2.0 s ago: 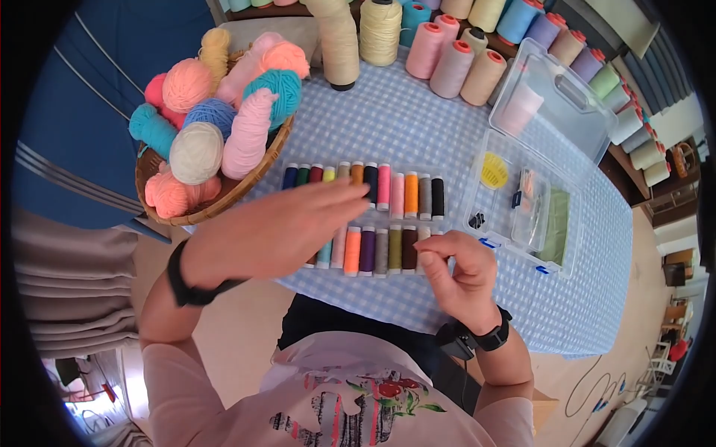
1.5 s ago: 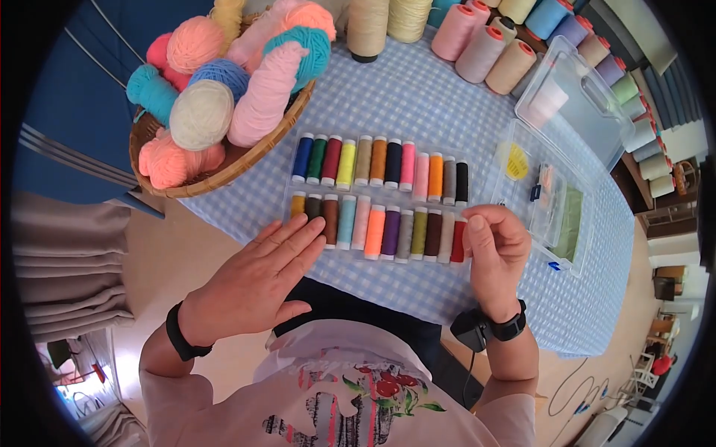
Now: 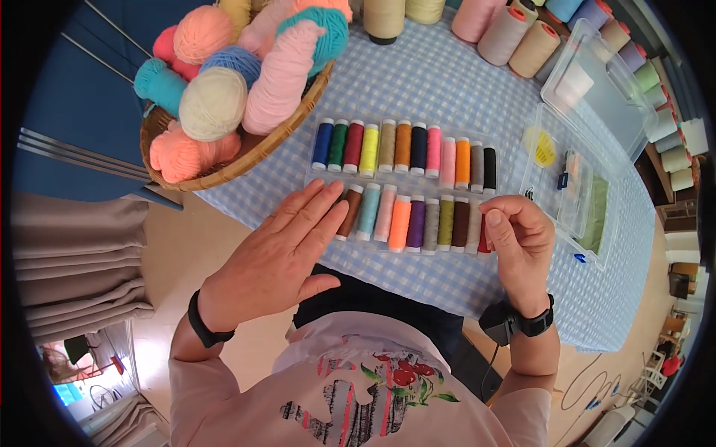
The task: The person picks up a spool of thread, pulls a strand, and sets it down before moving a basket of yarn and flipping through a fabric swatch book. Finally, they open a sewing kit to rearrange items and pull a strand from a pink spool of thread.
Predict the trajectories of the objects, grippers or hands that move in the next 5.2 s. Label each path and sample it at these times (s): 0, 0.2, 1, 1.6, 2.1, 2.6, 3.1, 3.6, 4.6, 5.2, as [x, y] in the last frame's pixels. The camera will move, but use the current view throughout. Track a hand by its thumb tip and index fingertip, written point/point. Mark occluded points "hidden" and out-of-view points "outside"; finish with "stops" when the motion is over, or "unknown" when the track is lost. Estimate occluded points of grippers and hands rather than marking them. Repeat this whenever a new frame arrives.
left hand: [327, 289]/[342, 206] [339, 278]/[362, 205] [342, 232]/[362, 209] [360, 276]/[396, 229] [361, 275]/[395, 226] [356, 279]/[389, 225] [336, 274]/[359, 211] [329, 261]/[350, 211] [332, 259]/[354, 214] unknown
right hand: [492, 213]/[483, 209] [497, 209]/[487, 205] [467, 224]/[468, 214] [443, 260]/[436, 236] [447, 265]/[437, 237] [427, 289]/[422, 220] [422, 285]/[438, 204] [429, 268]/[444, 200] stops

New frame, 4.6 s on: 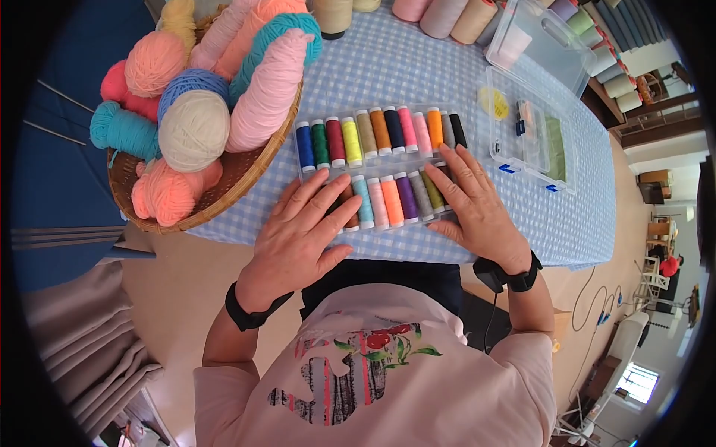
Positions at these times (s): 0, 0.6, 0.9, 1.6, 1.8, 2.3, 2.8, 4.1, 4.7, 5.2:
right hand: [430, 228]/[429, 168] [433, 226]/[431, 171] [434, 226]/[431, 172] [433, 225]/[435, 175] [433, 226]/[434, 172] [414, 255]/[402, 195] [411, 246]/[405, 202] [506, 275]/[506, 228] [538, 260]/[537, 239] [534, 258]/[535, 238]

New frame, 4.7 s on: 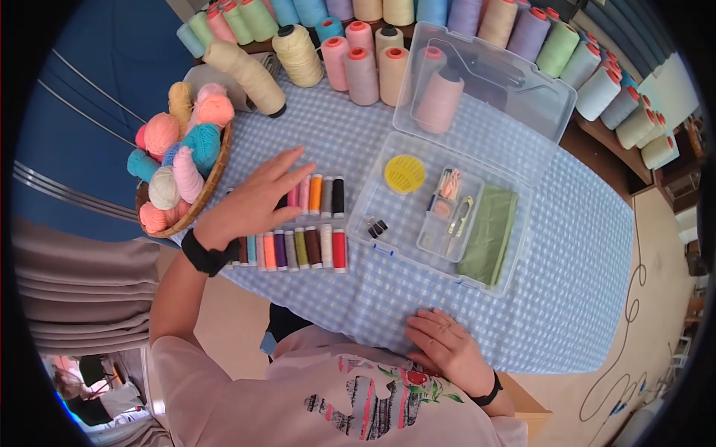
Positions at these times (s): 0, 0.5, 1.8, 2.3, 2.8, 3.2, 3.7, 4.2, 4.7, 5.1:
left hand: [296, 211]/[312, 165] [332, 213]/[353, 174] [247, 279]/[249, 236] [248, 277]/[250, 243] [249, 273]/[251, 243] [245, 276]/[251, 265] [240, 287]/[239, 272] [246, 271]/[251, 257] [236, 274]/[228, 262] [241, 277]/[237, 253]
right hand: [413, 356]/[412, 333] [411, 352]/[411, 332] [300, 278]/[285, 236] [295, 300]/[275, 243] [281, 307]/[258, 253] [287, 306]/[267, 248] [316, 305]/[297, 243] [327, 313]/[306, 254] [332, 318]/[309, 258] [343, 321]/[327, 260]

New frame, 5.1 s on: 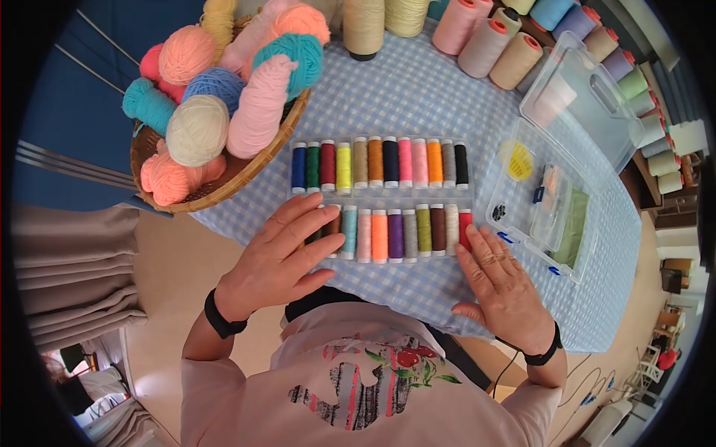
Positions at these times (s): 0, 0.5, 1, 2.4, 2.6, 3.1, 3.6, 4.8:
clear tray of small colorful thread spools: [379, 199] [379, 199] [379, 199] [379, 199] [380, 197] [373, 196] [445, 205] [549, 201]
left hand: [325, 271]/[337, 241] [342, 277]/[363, 230] [344, 275]/[367, 227] [347, 270]/[365, 230] [345, 273]/[364, 235] [334, 268]/[350, 240] [356, 301]/[366, 259] [491, 226]/[520, 206]
right hand: [461, 314]/[462, 248] [465, 314]/[469, 251] [466, 313]/[472, 247] [410, 282]/[399, 218] [402, 230]/[402, 219] [397, 209]/[398, 207] [488, 232]/[489, 225] [571, 213]/[569, 211]

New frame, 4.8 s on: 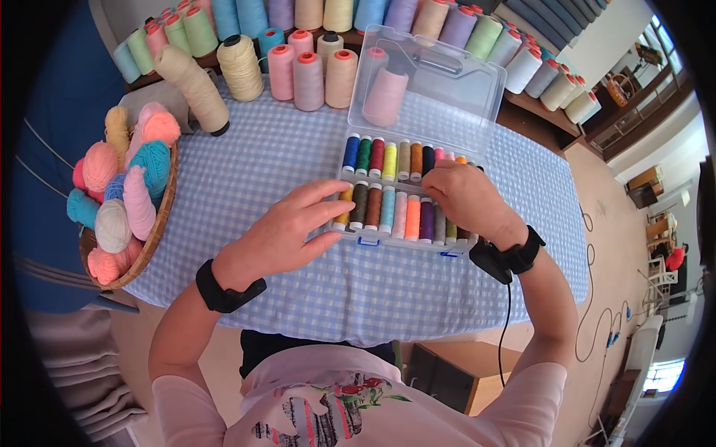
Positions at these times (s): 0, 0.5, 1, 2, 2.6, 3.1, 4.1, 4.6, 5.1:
clear plastic sewing box's hinged lid: [427, 89] [427, 89] [427, 89] [434, 94] [431, 159] [413, 192] stops
left hand: [332, 236]/[350, 208] [329, 238]/[349, 209] [329, 239]/[350, 209] [327, 239]/[350, 209] [323, 237]/[341, 192] [329, 234]/[341, 180] [387, 234]/[411, 207] stops
right hand: [436, 191]/[433, 189] [466, 194]/[457, 183] [442, 232]/[442, 177] [536, 118]/[502, 116] [538, 178]/[506, 161] [483, 217]/[494, 186] [450, 268]/[447, 229] [450, 246]/[438, 217] [447, 250]/[436, 222]

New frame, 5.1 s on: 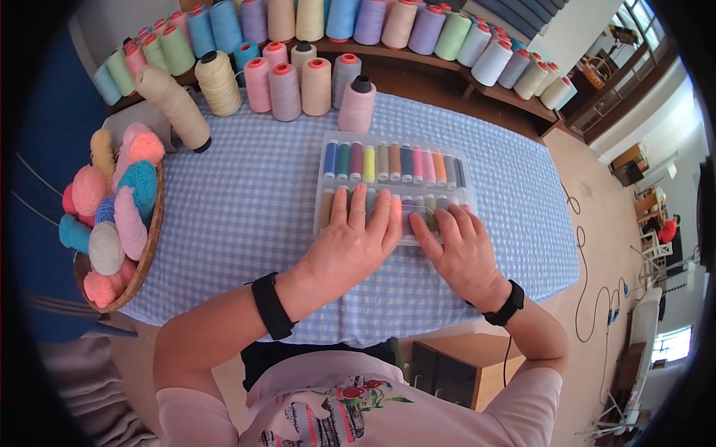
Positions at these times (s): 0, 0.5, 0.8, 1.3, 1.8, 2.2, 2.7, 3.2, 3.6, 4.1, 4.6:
clear plastic sewing box's hinged lid: [395, 190] [392, 190] [392, 188] [391, 188] [393, 188] [394, 181] [391, 181] [393, 179] [393, 176] stops
left hand: [376, 233]/[391, 205] [379, 235]/[394, 207] [384, 241]/[397, 211] [360, 243]/[388, 212] [355, 244]/[381, 212] [355, 232]/[380, 206] [348, 241]/[376, 201] [344, 236]/[371, 200] unknown
right hand: [432, 243]/[418, 217] [432, 247]/[416, 223] [432, 244]/[414, 222] [437, 248]/[422, 219] [446, 245]/[430, 214] [440, 248]/[426, 242] [437, 254]/[427, 247] [436, 254]/[430, 248] [457, 254]/[448, 247] [467, 247]/[450, 238] [465, 248]/[445, 238]

